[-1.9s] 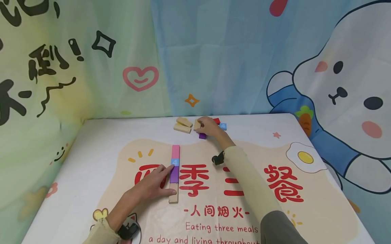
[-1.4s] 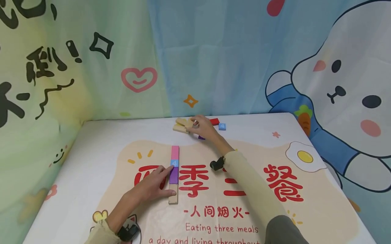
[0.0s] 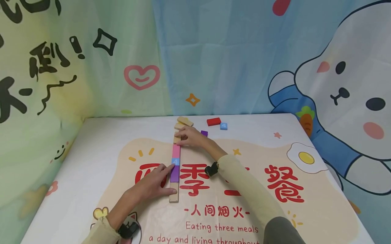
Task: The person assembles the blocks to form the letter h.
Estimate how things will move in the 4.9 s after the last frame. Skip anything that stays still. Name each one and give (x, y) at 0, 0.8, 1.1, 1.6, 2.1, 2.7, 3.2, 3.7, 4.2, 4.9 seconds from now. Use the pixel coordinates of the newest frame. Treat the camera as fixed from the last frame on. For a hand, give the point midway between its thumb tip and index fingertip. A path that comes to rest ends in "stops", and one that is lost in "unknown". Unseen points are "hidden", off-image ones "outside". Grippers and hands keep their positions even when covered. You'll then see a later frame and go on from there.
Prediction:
small purple square block: (204, 134) (204, 134) (204, 134) (204, 134) (204, 134) (204, 134) (204, 134) (204, 135) (204, 134) (187, 156)
right hand: (181, 139) (182, 140) (182, 139) (197, 146) (206, 137) (208, 134) (208, 134) (208, 134) (208, 134) (192, 155)

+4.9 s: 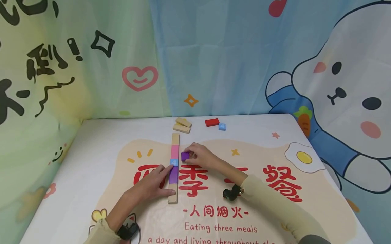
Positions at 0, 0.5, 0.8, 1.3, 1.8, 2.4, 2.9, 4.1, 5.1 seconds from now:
right hand: (190, 156) (188, 161) (187, 162) (187, 162) (187, 161) (204, 143) (220, 130) (219, 123) (218, 122)

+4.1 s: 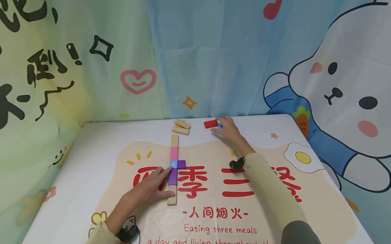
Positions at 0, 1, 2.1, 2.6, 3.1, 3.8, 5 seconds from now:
red rectangular block: (211, 124) (211, 124) (211, 124) (211, 125) (206, 124) (195, 160) (193, 163)
right hand: (218, 124) (216, 123) (217, 124) (217, 125) (212, 125) (201, 158) (200, 163)

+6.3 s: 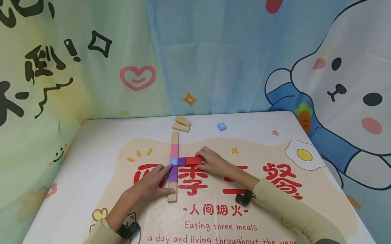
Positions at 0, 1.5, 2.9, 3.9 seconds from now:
small light blue square block: (222, 127) (222, 127) (212, 143) (206, 160)
right hand: (200, 161) (225, 126) (217, 143) (210, 160)

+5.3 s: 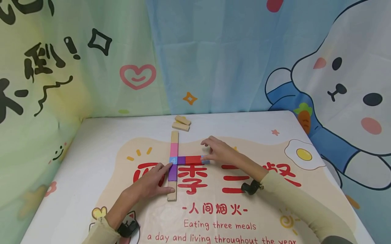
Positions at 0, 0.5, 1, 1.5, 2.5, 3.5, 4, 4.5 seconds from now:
plain wooden block: (181, 126) (181, 126) (181, 126) (180, 126) (180, 127) (197, 134) (201, 136) (207, 136)
right hand: (206, 152) (203, 146) (195, 132) (189, 126) (190, 129) (200, 133) (204, 135) (210, 135)

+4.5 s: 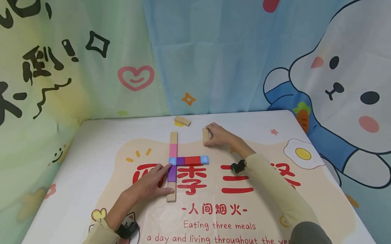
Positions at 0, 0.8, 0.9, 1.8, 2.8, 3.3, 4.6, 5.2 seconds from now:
plain wooden block: (206, 136) (213, 157) (214, 161) (213, 166) stops
right hand: (209, 135) (215, 157) (216, 160) (214, 164) (213, 151) (207, 146) (185, 123) (189, 124)

